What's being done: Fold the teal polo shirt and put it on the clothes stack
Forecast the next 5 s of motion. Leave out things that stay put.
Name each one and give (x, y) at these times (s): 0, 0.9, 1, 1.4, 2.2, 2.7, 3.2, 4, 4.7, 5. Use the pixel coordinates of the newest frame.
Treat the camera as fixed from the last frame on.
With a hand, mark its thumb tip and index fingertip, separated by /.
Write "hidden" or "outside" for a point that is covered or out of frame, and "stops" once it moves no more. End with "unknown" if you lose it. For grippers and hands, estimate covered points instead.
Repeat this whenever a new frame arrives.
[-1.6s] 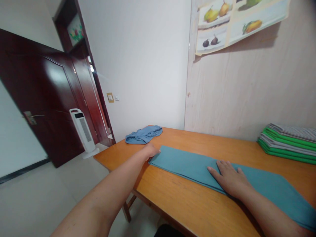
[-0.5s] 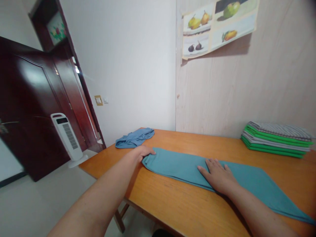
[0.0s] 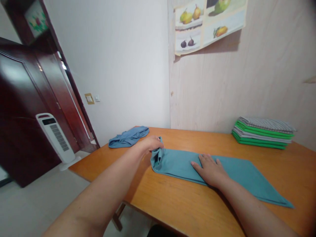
left hand: (163, 149)/(161, 149) (183, 162)/(183, 159) (183, 162)/(183, 160) (186, 153)/(180, 156) (187, 159)/(186, 152) (186, 153)/(185, 152) (189, 165)/(186, 155) (192, 167)/(188, 155) (174, 145)/(176, 147) (180, 155)/(181, 150)

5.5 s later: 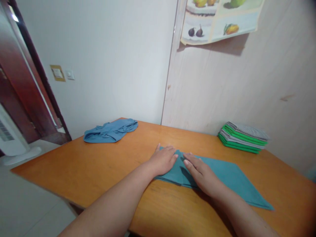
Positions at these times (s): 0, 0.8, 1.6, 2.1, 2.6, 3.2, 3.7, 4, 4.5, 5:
teal polo shirt: (200, 173) (200, 173) (200, 173) (200, 173) (200, 173) (200, 173) (199, 173) (198, 173) (197, 172) (195, 170)
left hand: (178, 157)/(179, 153) (183, 164)/(181, 157) unknown
right hand: (185, 164)/(182, 156) (189, 171)/(185, 165) (183, 176)/(179, 171) (186, 171)/(185, 174) (186, 178)/(183, 178) (185, 174)/(185, 178) (185, 169)/(187, 175) (193, 160)/(190, 162) (187, 168)/(191, 158) (193, 165)/(199, 158)

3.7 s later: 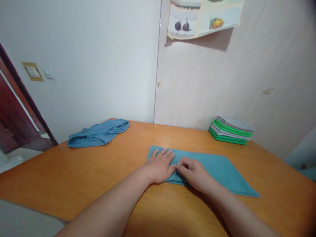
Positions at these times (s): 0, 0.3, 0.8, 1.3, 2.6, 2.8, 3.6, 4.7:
teal polo shirt: (192, 169) (191, 169) (190, 168) (187, 166) (190, 166) (190, 166) (183, 166) (180, 166)
left hand: (177, 166)/(175, 155) (180, 168)/(176, 155) (184, 177)/(176, 155) unknown
right hand: (178, 166)/(180, 172) (185, 156)/(182, 159) (180, 165)/(184, 155) (186, 162)/(192, 154) (227, 167)/(234, 171) (228, 163)/(232, 167) (193, 156)/(193, 153) (183, 156)/(180, 151)

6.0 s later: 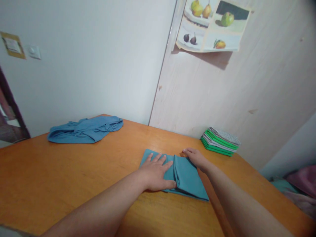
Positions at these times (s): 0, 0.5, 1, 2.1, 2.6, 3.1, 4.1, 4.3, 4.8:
right hand: (183, 150)/(183, 156) (181, 147)/(181, 154) (180, 147)/(180, 154) (175, 146)/(177, 153) (172, 150)/(175, 154) (172, 150)/(176, 155) (183, 158)/(186, 152) (177, 169)/(180, 160) (195, 166)/(195, 169)

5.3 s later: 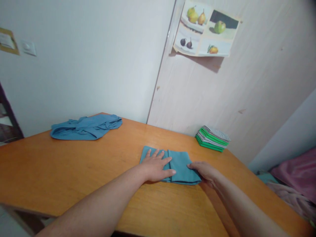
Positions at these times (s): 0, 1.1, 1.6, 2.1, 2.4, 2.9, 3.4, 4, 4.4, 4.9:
teal polo shirt: (170, 166) (163, 163) (154, 167) (155, 164) (168, 168) (165, 168) (167, 170) (166, 167) (167, 168) (173, 162)
left hand: (176, 173)/(172, 158) (166, 158)/(168, 155) (152, 137)/(151, 140) (154, 147)/(153, 147) (153, 147)/(153, 154) (153, 157)/(153, 161) (152, 157)/(151, 158) (154, 157)/(155, 158) (154, 156)/(153, 158) (156, 141)/(157, 147)
right hand: (188, 165)/(190, 169) (169, 148)/(171, 149) (148, 156)/(149, 159) (162, 181)/(161, 158) (184, 171)/(176, 158) (163, 180)/(163, 158) (169, 158)/(167, 160) (162, 175)/(160, 160) (158, 184)/(160, 163) (176, 160)/(172, 159)

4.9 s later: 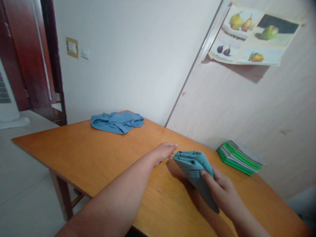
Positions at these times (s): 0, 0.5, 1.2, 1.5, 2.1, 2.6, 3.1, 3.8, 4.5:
teal polo shirt: (196, 173) (198, 177) (193, 172) (192, 181) (192, 183) (181, 175) (176, 175) (179, 175) (177, 173)
left hand: (178, 146)/(177, 153) (195, 158)/(193, 149) (195, 165)/(190, 158) (192, 167)/(184, 170) (193, 162)/(186, 166) (179, 159)/(179, 158) unknown
right hand: (200, 172)/(195, 169) (207, 164)/(197, 161) (201, 166)/(194, 165) (201, 169)/(196, 172) (202, 169)/(205, 161) (191, 156)/(189, 148) (200, 171)/(205, 165) (198, 167)/(197, 161) (179, 174)/(181, 164)

